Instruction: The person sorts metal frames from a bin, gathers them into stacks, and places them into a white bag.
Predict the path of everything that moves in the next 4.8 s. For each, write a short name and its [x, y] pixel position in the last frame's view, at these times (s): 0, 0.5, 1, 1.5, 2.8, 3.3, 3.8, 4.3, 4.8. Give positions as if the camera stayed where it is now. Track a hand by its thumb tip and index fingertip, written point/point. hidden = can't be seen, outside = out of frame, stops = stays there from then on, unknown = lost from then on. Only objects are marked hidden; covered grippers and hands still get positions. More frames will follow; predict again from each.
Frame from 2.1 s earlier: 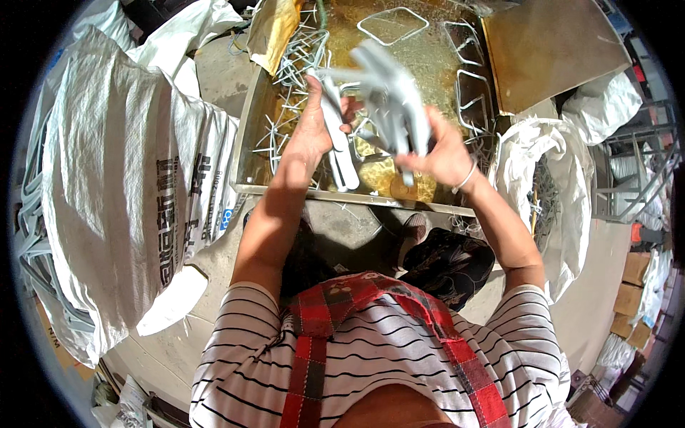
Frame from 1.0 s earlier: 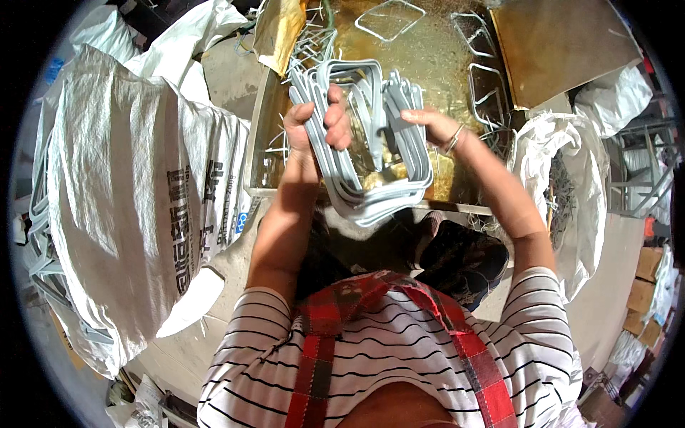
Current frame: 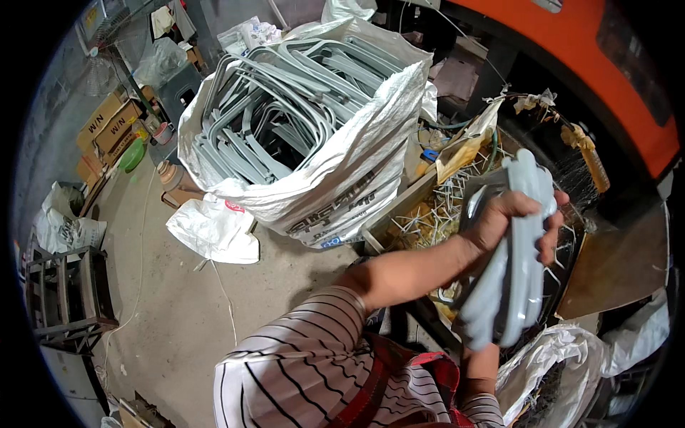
stack of grey rectangular frames: [510, 251] [477, 147] [363, 42] [369, 55] [310, 39] [310, 39] hidden hidden hidden
smaller stack of grey rectangular frames: hidden hidden hidden hidden hidden hidden hidden [484, 227] [526, 253]
left hand: [536, 205]/[564, 200] [436, 26]/[456, 43] outside [316, 13]/[315, 21] [369, 14]/outside [459, 218]/[460, 204] [457, 249]/[459, 248] [459, 226]/[459, 230] [475, 250]/[461, 266]
right hand: [502, 273]/[484, 263] [538, 112]/[534, 118] outside [431, 65]/[440, 76] [499, 88]/[500, 88] [498, 214]/[498, 215] [466, 203]/[466, 199] [494, 230]/[500, 233] [539, 229]/[539, 243]

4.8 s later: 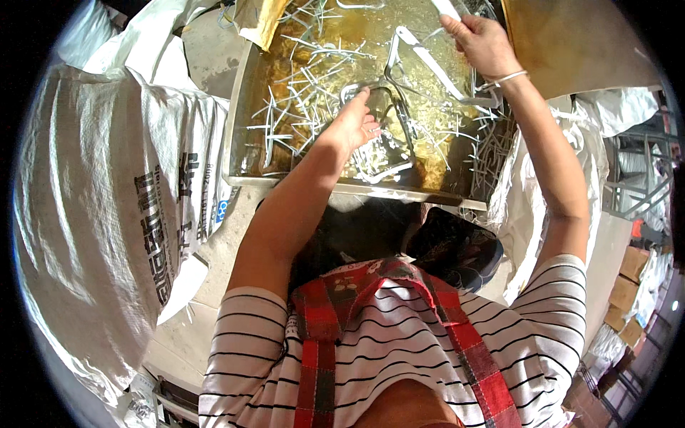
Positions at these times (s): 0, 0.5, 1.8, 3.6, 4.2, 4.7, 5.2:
smaller stack of grey rectangular frames: [441, 62] [393, 67] [346, 86] [337, 82] [298, 55] [337, 58] [305, 64]
left hand: [367, 88]/[367, 112] [378, 68]/[385, 71] [346, 72]/[346, 71] [340, 59]/[341, 66] [287, 43]/[290, 47] [324, 57]/[323, 65] [312, 54]/[316, 63]
right hand: [441, 20]/[455, 39] [409, 70]/[425, 73] [374, 135]/[383, 92] [468, 84]/[473, 56] [426, 155]/[416, 102] [372, 75]/[371, 79] [405, 116]/[413, 70]

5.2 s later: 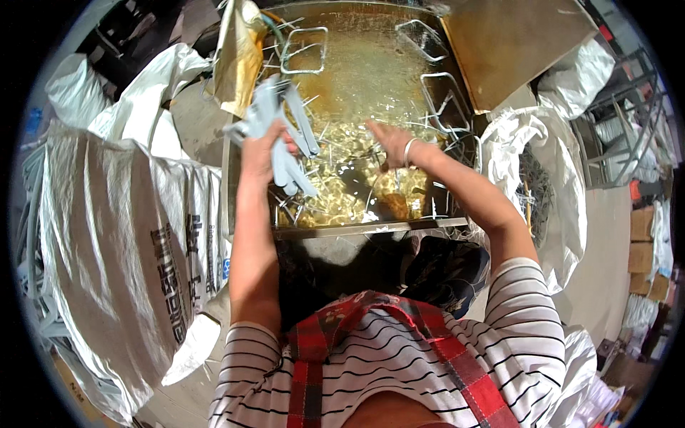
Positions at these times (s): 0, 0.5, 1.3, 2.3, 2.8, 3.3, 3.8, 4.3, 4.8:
smaller stack of grey rectangular frames: [276, 131] [338, 127] [335, 156] [366, 107] outside [60, 314] [69, 334] hidden hidden
large white woven bag of frames: [123, 257] [123, 257] [123, 257] [123, 257] [123, 257] [128, 265] [126, 264] [122, 274] [122, 274]
left hand: [280, 121]/[285, 128] [324, 129]/[329, 129] [290, 131]/[306, 115] [265, 131]/[271, 130] [256, 412]/[216, 419] [140, 414]/[131, 414] [129, 411]/[122, 417] [273, 346]/[273, 339] [287, 266]/[285, 249]
right hand: [372, 158]/[370, 115] [372, 108]/[367, 108] [352, 145]/[351, 144] [388, 105]/[392, 109] outside unknown

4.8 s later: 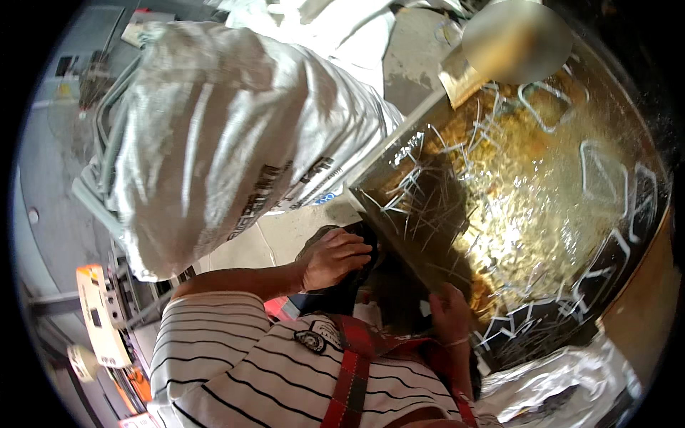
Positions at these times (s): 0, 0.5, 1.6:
left hand: [354, 266]/[366, 257] [252, 304]/[253, 298] [162, 223]/[159, 217]
right hand: [434, 296]/[445, 284] [383, 276]/[387, 266] outside

